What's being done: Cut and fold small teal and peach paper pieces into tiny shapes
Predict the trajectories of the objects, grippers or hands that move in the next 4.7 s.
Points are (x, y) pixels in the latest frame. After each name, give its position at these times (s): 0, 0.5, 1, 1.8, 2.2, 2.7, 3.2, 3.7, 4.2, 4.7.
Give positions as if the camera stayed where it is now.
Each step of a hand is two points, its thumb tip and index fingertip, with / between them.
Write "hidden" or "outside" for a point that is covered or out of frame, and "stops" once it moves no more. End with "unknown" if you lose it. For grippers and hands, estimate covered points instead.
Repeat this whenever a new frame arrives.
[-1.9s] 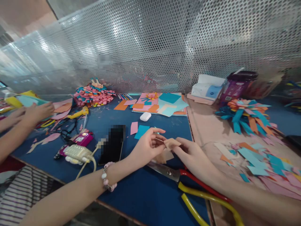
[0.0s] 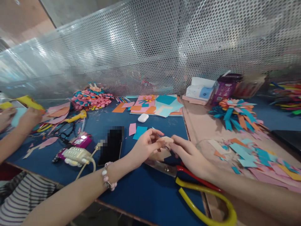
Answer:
left hand: (166, 141)/(163, 137) (166, 141)/(165, 140) (168, 148)/(166, 139) (169, 148)/(167, 141) (168, 144)/(165, 135) (170, 145)/(166, 132) (169, 144)/(165, 133) (167, 141)/(169, 142) (168, 139)/(168, 143) (164, 135)/(164, 139)
right hand: (170, 142)/(174, 151) (169, 143)/(171, 151) (171, 140)/(174, 150) (169, 143)/(173, 152) (168, 141)/(170, 147) (169, 143)/(168, 147) (169, 142)/(170, 146) (169, 142)/(173, 150) (169, 141)/(172, 146) (171, 140)/(170, 141)

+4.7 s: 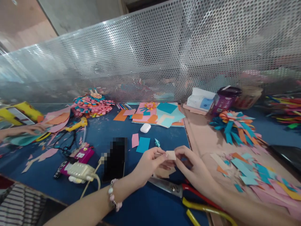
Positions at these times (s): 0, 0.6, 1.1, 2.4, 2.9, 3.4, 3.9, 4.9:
left hand: (170, 153)/(169, 156) (173, 159)/(174, 158) (170, 158)/(173, 161) (167, 156)/(170, 161) (166, 153)/(168, 160) (169, 154)/(168, 157) (172, 160)/(170, 160) (170, 156)/(170, 156)
right hand: (176, 158)/(175, 159) (175, 155)/(174, 158) (176, 156)/(175, 160) (173, 162)/(171, 160) (174, 162)/(170, 162) (175, 164)/(168, 160) (173, 157)/(172, 160) (173, 155)/(171, 157)

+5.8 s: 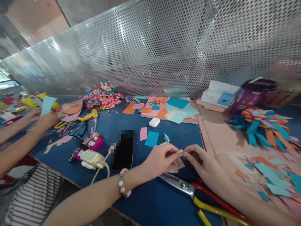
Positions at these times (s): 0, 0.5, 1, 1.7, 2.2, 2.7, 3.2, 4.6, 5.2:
small folded peach paper piece: (181, 153) (181, 154) (180, 158) (182, 159) (179, 151) (181, 154) (181, 154) (181, 156) (182, 158)
left hand: (183, 154)/(181, 158) (183, 155)/(184, 160) (185, 161)/(184, 166) (185, 158)/(185, 163) (181, 151)/(181, 153) (185, 155)/(182, 156) (182, 153)/(179, 153) (183, 155)/(180, 156) (184, 157)/(181, 158)

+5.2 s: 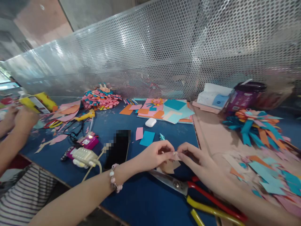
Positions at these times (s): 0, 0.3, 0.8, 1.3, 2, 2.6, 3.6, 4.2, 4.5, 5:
small folded peach paper piece: (176, 156) (175, 157) (176, 158) (177, 162) (175, 155) (171, 147) (173, 155) stops
left hand: (177, 154)/(174, 156) (178, 156)/(175, 158) (176, 155)/(176, 158) (175, 158)/(177, 160) (176, 153)/(175, 155) (171, 144)/(169, 145) (174, 150)/(175, 152) (172, 148)/(172, 152) stops
right hand: (179, 152)/(177, 157) (178, 154)/(178, 159) (179, 153)/(179, 159) (178, 154)/(180, 161) (177, 151)/(176, 155) (180, 156)/(173, 148) (180, 154)/(178, 155) (179, 159)/(174, 153) (183, 162)/(175, 156) (185, 164)/(175, 155)

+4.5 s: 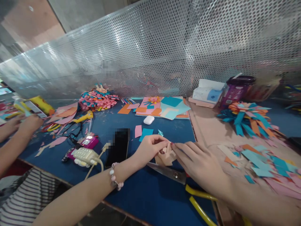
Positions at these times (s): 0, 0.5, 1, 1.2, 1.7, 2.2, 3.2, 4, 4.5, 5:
small folded peach paper piece: (170, 151) (170, 149) (172, 145) (171, 146) (171, 148) (172, 146) (175, 149) (174, 145) (170, 142) (171, 142)
right hand: (181, 154)/(174, 149) (183, 156)/(174, 149) (177, 142)/(172, 139) (174, 143)/(172, 145) (175, 144)/(174, 148) (174, 146)/(173, 151) (174, 143)/(176, 149) (178, 141)/(174, 139) (176, 147)/(170, 145) (178, 146)/(173, 146)

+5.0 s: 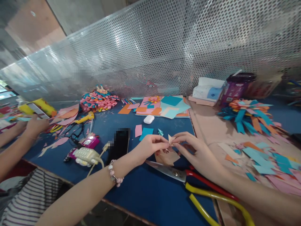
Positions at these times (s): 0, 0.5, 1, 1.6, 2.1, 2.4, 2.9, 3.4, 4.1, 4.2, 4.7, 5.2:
small folded peach paper piece: (171, 141) (170, 140) (171, 142) (172, 141) (173, 141) (174, 142) (173, 143) (175, 144) (176, 150) (174, 145) (173, 145) (171, 145)
left hand: (170, 145)/(171, 147) (170, 145)/(170, 148) (172, 148)/(172, 149) (172, 147)/(171, 150) (172, 147)/(171, 150) (172, 147)/(171, 150) (172, 148)/(171, 150) (173, 149)/(172, 152) (178, 154)/(174, 156) (177, 151)/(173, 153) (176, 147)/(173, 152) (173, 146)/(173, 152)
right hand: (177, 144)/(172, 144) (176, 143)/(171, 143) (176, 142)/(173, 143) (177, 141)/(173, 142) (173, 142)/(172, 139) (173, 143)/(175, 147) (174, 144)/(177, 150) (176, 144)/(180, 151) (174, 146)/(178, 152) (175, 143)/(176, 148) (176, 141)/(174, 146) (176, 143)/(171, 146)

